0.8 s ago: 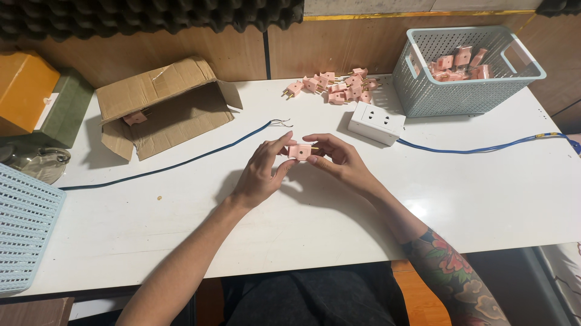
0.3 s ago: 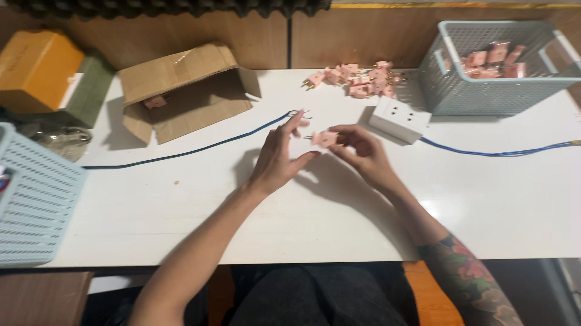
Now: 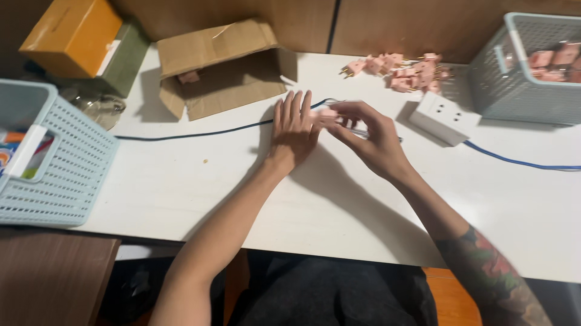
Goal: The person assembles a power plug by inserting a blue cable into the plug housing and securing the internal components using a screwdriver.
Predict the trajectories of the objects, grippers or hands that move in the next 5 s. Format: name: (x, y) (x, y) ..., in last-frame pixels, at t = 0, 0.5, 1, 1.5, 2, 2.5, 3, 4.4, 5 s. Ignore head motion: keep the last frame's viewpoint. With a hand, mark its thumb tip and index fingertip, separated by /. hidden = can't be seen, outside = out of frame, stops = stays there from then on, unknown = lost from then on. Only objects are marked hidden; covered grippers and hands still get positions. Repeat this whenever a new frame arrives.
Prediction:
pink two-pin plug: (327, 117) (207, 89) hidden hidden hidden (198, 82) stops
pink two-pin plug: (431, 86) (431, 86) (431, 86) (431, 86) (431, 86) (431, 86) hidden (348, 157) (350, 167)
clear-handled tester screwdriver: (361, 133) (361, 133) (361, 133) (361, 133) (361, 133) (361, 133) (361, 133) (376, 134) (401, 139)
left hand: (319, 125)/(309, 94) (314, 114)/(292, 91) (315, 117)/(294, 94) (314, 119)/(297, 94) (316, 120)/(298, 95) (314, 120)/(293, 94) (315, 119)/(298, 99) (356, 166)/(359, 147) (363, 176)/(358, 159)
right hand: (327, 130)/(331, 105) (203, 90)/(209, 87) (201, 83)/(211, 87) (189, 87)/(209, 81) (198, 89)/(213, 88) (236, 118)/(243, 102) (426, 80)/(431, 63) (394, 145)/(397, 135) (420, 132)/(409, 118)

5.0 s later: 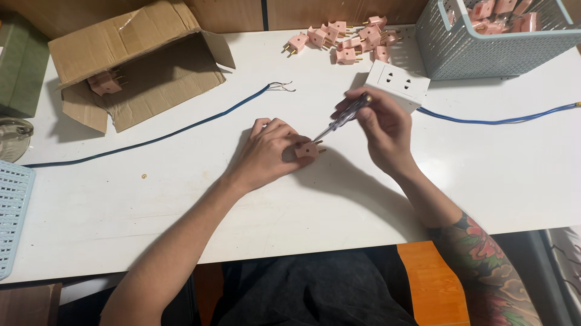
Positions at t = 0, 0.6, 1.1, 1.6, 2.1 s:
clear-handled tester screwdriver: (341, 119) (323, 138) (324, 133) (314, 137) (314, 136)
left hand: (314, 162)/(308, 143) (312, 164)/(310, 145) (312, 162)/(308, 146) (314, 164)/(305, 155) (314, 166)/(304, 161)
right hand: (359, 109)/(347, 94) (327, 140)/(321, 124) (324, 135)/(323, 121) (316, 127)/(308, 119) (317, 125)/(302, 119)

